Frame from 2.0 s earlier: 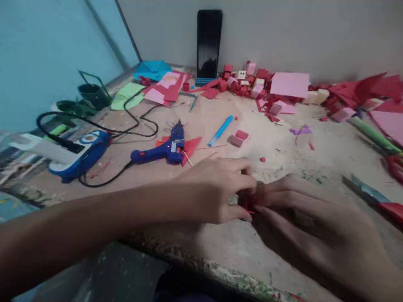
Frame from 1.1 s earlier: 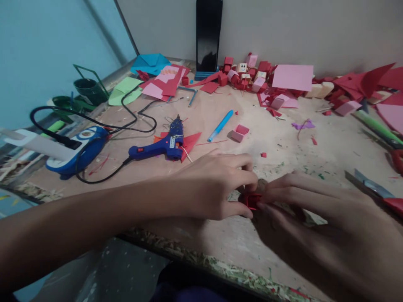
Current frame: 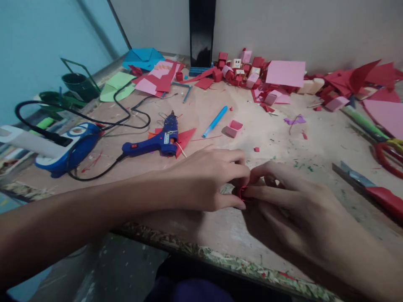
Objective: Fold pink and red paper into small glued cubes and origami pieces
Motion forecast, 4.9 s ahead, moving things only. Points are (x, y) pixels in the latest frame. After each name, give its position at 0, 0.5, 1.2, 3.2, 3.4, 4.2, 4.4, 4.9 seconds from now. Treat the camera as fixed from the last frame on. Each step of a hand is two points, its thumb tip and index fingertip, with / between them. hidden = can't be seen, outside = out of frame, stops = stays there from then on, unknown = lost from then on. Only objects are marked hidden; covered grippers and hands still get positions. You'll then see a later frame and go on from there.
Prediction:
left hand: (242, 204)/(238, 191) (242, 204)/(238, 190) (241, 199)/(235, 192) (242, 203)/(238, 192) (241, 203)/(235, 192) (246, 213)/(240, 192) stops
right hand: (252, 199)/(247, 214) (256, 200)/(241, 204) (251, 204)/(254, 214) (254, 204)/(264, 223) (250, 206)/(266, 223) (258, 199)/(262, 214) (256, 197)/(256, 212) (259, 195)/(257, 214)

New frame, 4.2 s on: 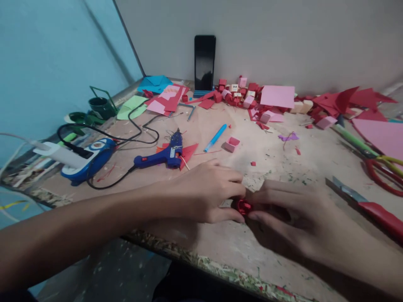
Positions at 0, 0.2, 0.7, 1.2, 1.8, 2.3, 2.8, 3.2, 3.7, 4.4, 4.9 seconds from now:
small red paper box with folded strip: (243, 206) (243, 205) (243, 205) (248, 198) (259, 196) (273, 186) (267, 185) (267, 185) (269, 182) (279, 179) (280, 180)
blue hot glue gun: (167, 155) (167, 155) (167, 155) (167, 155) (167, 155) (167, 155) (164, 154) (159, 146) (195, 143) (216, 158) (216, 159)
left hand: (244, 223)/(238, 203) (245, 222)/(237, 205) (244, 222)/(238, 204) (253, 221)/(239, 196) (254, 215)/(239, 196) (230, 165)/(216, 169) (164, 168)/(165, 143) (156, 157)/(163, 146) (202, 177)/(208, 155) (213, 187)/(211, 186) (210, 188)/(206, 186)
right hand: (252, 209)/(257, 224) (251, 207)/(252, 222) (254, 206)/(252, 223) (253, 191)/(250, 202) (274, 179)/(268, 180) (273, 172)/(262, 172) (269, 184)/(264, 182) (272, 190)/(272, 189) (277, 180)/(269, 180) (283, 175)/(276, 172) (284, 177)/(276, 174)

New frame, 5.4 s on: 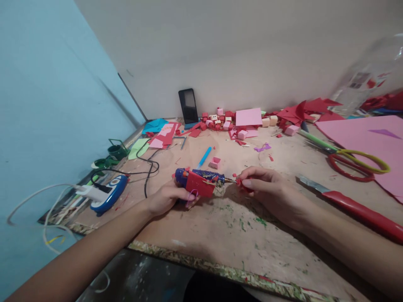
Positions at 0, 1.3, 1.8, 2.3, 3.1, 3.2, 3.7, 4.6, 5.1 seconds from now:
small red paper box with folded strip: (246, 186) (244, 186) (247, 182) (254, 178) (264, 205) (264, 205) (264, 205) (258, 188) (242, 186)
blue hot glue gun: (196, 178) (188, 170) (158, 161) (168, 169) (163, 171) stops
small pink paper box: (215, 163) (215, 163) (215, 163) (215, 163) (223, 180) (221, 181) (225, 186) (225, 184) (222, 181)
left hand: (194, 200)/(193, 199) (190, 190)/(187, 193) (158, 169)/(163, 160) (180, 172)/(182, 162) (222, 188)/(228, 180) (223, 190)/(229, 182) (228, 193)/(232, 185) (229, 192)/(232, 184) (230, 193)/(227, 181)
right hand: (239, 183)/(240, 183) (239, 183)/(240, 184) (243, 180)/(243, 179) (248, 172)/(247, 170) (249, 171)/(250, 166) (252, 169)/(253, 164) (286, 196)/(266, 196) (256, 186)/(254, 182) (239, 188)/(237, 184)

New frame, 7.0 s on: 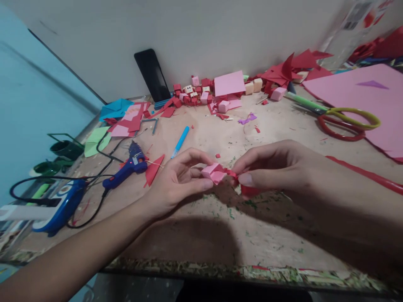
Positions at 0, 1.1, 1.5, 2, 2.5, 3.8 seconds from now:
small red paper box with folded strip: (249, 187) (237, 188) (238, 188) (233, 186) (231, 188) hidden
left hand: (219, 184)/(212, 169) (220, 185)/(212, 169) (220, 189)/(215, 171) (220, 193)/(217, 174) (220, 194)/(216, 173) (216, 188)/(213, 171)
right hand: (231, 183)/(231, 180) (236, 203)/(220, 181) (233, 202)/(223, 197) (224, 195)/(238, 209) (222, 197)/(226, 201) unknown

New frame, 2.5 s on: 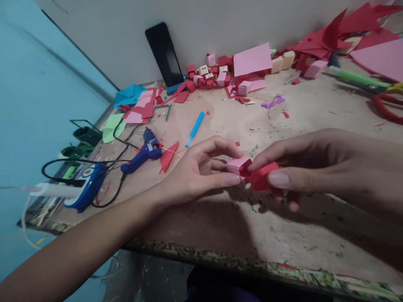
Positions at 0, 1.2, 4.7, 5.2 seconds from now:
small red paper box with folded strip: (263, 176) hidden (227, 180) (250, 189)
small pink paper box: (239, 167) (237, 162) (229, 163) (234, 170)
left hand: (246, 183)/(239, 160) (240, 177)/(237, 158) (230, 164)/(233, 148) (237, 176)/(242, 157)

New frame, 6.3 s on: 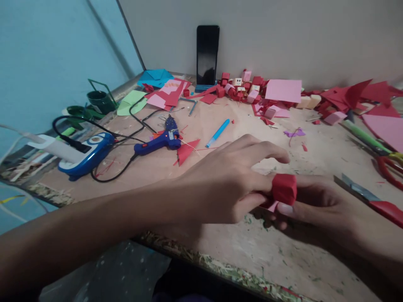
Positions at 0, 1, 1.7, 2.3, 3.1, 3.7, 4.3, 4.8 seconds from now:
small red paper box with folded strip: (284, 189) (267, 173) (275, 173) (268, 159) (282, 174) (280, 177) (278, 180) (279, 180)
small pink paper box: (275, 206) (282, 186) (281, 182) (283, 178) (287, 179) (286, 179) (287, 181) (288, 183)
left hand: (266, 193)/(268, 205) (269, 181)/(273, 165) (276, 173)/(291, 171) (269, 157)/(287, 162) (282, 181)/(293, 182) (279, 185)/(293, 189) (274, 187)/(284, 193) (276, 186)/(287, 188)
right hand: (268, 208)/(267, 209) (285, 187)/(273, 175) (291, 183)/(271, 173) (295, 180)/(278, 172) (293, 178)/(279, 172) (291, 179)/(272, 168) (290, 179)/(276, 172) (290, 185)/(274, 176)

